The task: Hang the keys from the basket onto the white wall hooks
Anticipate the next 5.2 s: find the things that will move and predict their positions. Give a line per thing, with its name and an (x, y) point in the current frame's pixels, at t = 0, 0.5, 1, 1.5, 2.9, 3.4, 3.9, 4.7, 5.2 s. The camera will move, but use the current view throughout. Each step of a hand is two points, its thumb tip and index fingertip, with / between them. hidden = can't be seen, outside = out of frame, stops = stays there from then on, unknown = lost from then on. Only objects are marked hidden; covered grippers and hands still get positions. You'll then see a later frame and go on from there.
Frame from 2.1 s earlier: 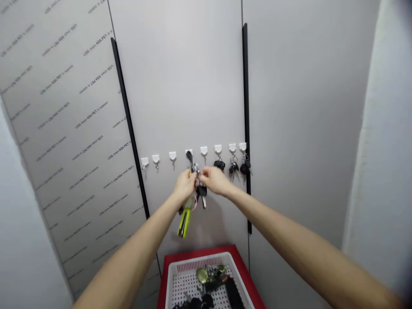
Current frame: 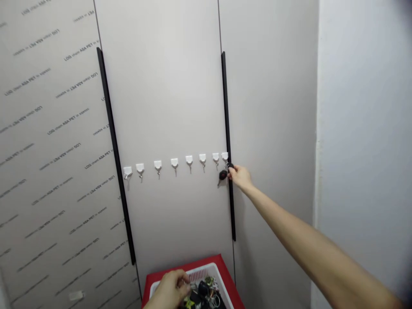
keychain with black strap, lime tag and pale green bow: (189, 302) (189, 302) (189, 302) (189, 302) (179, 283) (177, 275) (166, 285) (120, 222) (133, 223)
small bunch of black-headed keys: (225, 173) (200, 203) hidden hidden hidden hidden hidden hidden hidden
left hand: (187, 289)/(189, 288) (167, 298)/(170, 299) (162, 236)/(167, 258) (161, 213)/(168, 238) (163, 258)/(161, 266) (186, 299)/(183, 287) (148, 259)/(158, 234) (112, 181)/(116, 180) (120, 184)/(126, 180)
right hand: (229, 169)/(227, 172) (209, 197)/(209, 200) (187, 225)/(189, 247) (187, 206)/(186, 233) (174, 289)/(173, 287) (180, 256)/(178, 266) (170, 262)/(169, 260) (119, 185)/(123, 189) (125, 190)/(129, 196)

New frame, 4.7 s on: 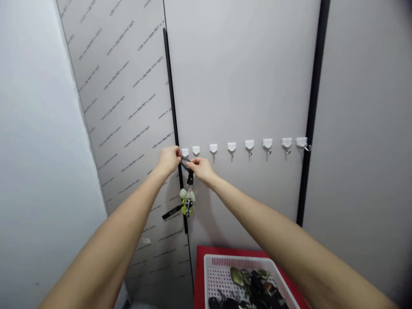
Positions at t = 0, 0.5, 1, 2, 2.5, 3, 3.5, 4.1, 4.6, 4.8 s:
key bunch with brass oval charm: (239, 276) (239, 276) (239, 276) (232, 253) (224, 224) (199, 171) (198, 177) stops
small bunch of black-headed keys: hidden hidden hidden hidden hidden hidden hidden (248, 275) (243, 265) (242, 249)
left hand: (179, 160)/(181, 159) (182, 164)/(186, 160) (225, 260)/(229, 255) (237, 247)/(236, 249) (208, 215)/(207, 212) (198, 171)/(199, 164) (218, 232)/(221, 221) (243, 289)/(248, 291) (244, 270)/(244, 259) (232, 258)/(234, 252)
right hand: (185, 164)/(187, 168) (186, 169)/(188, 175) (247, 275)/(243, 271) (241, 268)/(230, 257) (227, 210)/(227, 214) (199, 158)/(197, 159) (224, 220)/(219, 218) (256, 282)/(253, 273) (246, 254)/(238, 246) (242, 236)/(237, 229)

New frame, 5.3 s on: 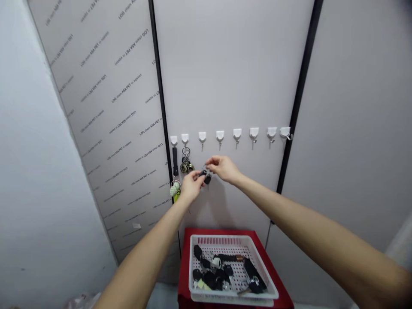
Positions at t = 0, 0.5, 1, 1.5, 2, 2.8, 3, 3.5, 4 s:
small bunch of black-headed keys: (206, 176) (202, 157) stops
black fob on leather strap: (243, 262) (243, 262) (235, 255) (229, 249) (224, 244) (222, 239) (223, 233) (226, 177) (225, 166)
bunch of black-headed keys with long blades: hidden hidden hidden hidden (231, 234) (241, 249) (237, 249) stops
left hand: (205, 177)/(205, 175) (198, 159)/(198, 156) (210, 265)/(214, 256) (206, 264)/(209, 264) (223, 251)/(225, 242) (220, 224)/(218, 225) (222, 218)/(221, 218) (226, 183)/(226, 174) (225, 178)/(227, 170)
right hand: (208, 168)/(206, 166) (207, 147)/(203, 146) (224, 257)/(217, 253) (230, 267)/(227, 265) (230, 234)/(231, 236) (236, 240)/(233, 239) (227, 237)/(220, 235) (225, 167)/(225, 168) (222, 156)/(223, 160)

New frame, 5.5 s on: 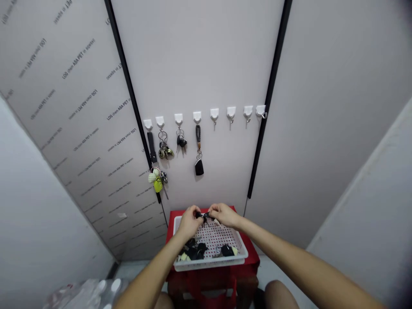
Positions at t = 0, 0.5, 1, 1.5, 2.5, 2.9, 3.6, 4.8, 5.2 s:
bunch of black-headed keys with long blades: (204, 216) (204, 209) (215, 136) stops
bunch of round black-headed keys: hidden hidden hidden hidden (205, 225) (219, 205) (231, 128) (231, 134) (231, 134)
left hand: (201, 219)/(202, 214) (204, 209)/(204, 201) (214, 147)/(209, 137) (199, 187)/(199, 179) (214, 210)/(206, 211) (229, 193)/(221, 188) (230, 150)/(228, 137) (226, 254)/(224, 251) (225, 254)/(227, 253)
right hand: (210, 214)/(208, 217) (209, 204)/(208, 207) (218, 127)/(218, 131) (221, 147)/(218, 143) (210, 223)/(208, 217) (228, 195)/(223, 195) (238, 119)/(235, 126) (231, 248)/(227, 249) (238, 252)/(236, 247)

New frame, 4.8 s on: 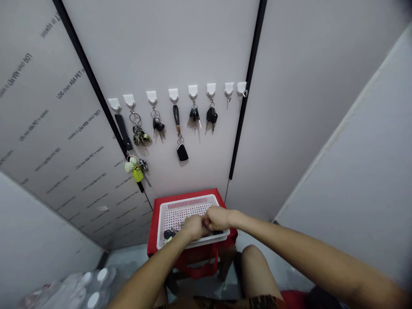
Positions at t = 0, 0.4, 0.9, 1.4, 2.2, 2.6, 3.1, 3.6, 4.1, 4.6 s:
black keys on metal clip chain: (214, 230) (213, 229) (200, 191) (223, 121) (225, 124) stops
small bunch of black-headed keys: hidden hidden hidden hidden (185, 232) (189, 226) (211, 173) (245, 97) (239, 110) (239, 110)
pair of black-headed keys: hidden hidden (170, 235) (170, 235) (177, 229) (169, 226) (180, 233) stops
left hand: (207, 232)/(206, 229) (207, 232)/(209, 230) (203, 180)/(204, 178) (217, 152)/(217, 146) (173, 232)/(177, 231) (172, 221)/(174, 223) (203, 183)/(203, 173) (235, 143)/(233, 135) (196, 171)/(195, 164) (153, 131)/(112, 93)
right hand: (211, 226)/(208, 227) (218, 229)/(217, 224) (204, 184)/(201, 187) (229, 100)/(226, 106) (190, 236)/(184, 235) (197, 226)/(190, 225) (212, 166)/(213, 167) (250, 87)/(252, 87) (235, 135)/(230, 135) (162, 131)/(179, 89)

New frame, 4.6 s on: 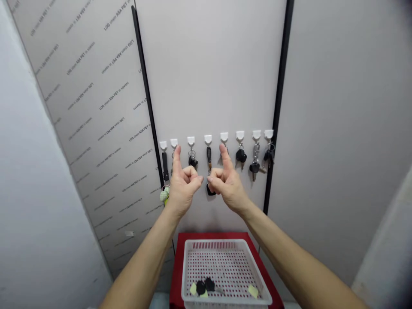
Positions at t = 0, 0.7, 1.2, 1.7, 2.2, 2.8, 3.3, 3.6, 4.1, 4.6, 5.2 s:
keychain with black strap, lime tag and pale green bow: (165, 191) (174, 184) (157, 178) (164, 177) (159, 164) (205, 248) (208, 255) (209, 255) (209, 255) (207, 244) (207, 244)
key bunch with brass oval charm: (177, 166) (177, 162) (169, 152) (169, 145) (161, 141) (215, 234) (236, 282) (236, 282) (236, 282) hidden hidden
small bunch of black-headed keys: (192, 160) (189, 160) (191, 147) (188, 152) (209, 233) (223, 264) (223, 264) (223, 264) (223, 264) hidden hidden
black fob on leather strap: (210, 170) (210, 170) (210, 170) (210, 170) (210, 170) (210, 169) (223, 156) (228, 156) (227, 162) (224, 254) (224, 254)
bunch of black-headed keys with long blades: (225, 154) (225, 154) (225, 154) (225, 154) (225, 154) (225, 154) (225, 154) (225, 154) (225, 154) (225, 154) (228, 143)
bunch of round black-headed keys: (241, 156) (241, 156) (241, 156) (241, 156) (241, 156) (241, 156) (241, 156) (241, 156) (241, 156) (241, 156) (242, 134)
left hand: (203, 176)/(177, 148) (178, 169)/(165, 162) (167, 137)/(163, 132) (171, 138)/(170, 138) (166, 130)/(164, 128) (208, 217)/(209, 209) (205, 248)/(211, 238) (209, 255)/(214, 244) (207, 250)/(211, 241) (213, 170)/(208, 165) (228, 138)/(229, 139)
right hand: (209, 177)/(222, 146) (191, 161)/(192, 165) (189, 142)/(189, 147) (186, 143)/(186, 149) (206, 222)/(208, 227) (210, 155)/(210, 159) (213, 145)/(214, 151) (210, 141)/(208, 139) (216, 140)/(213, 144) (242, 158)/(245, 150) (244, 133)/(239, 130)

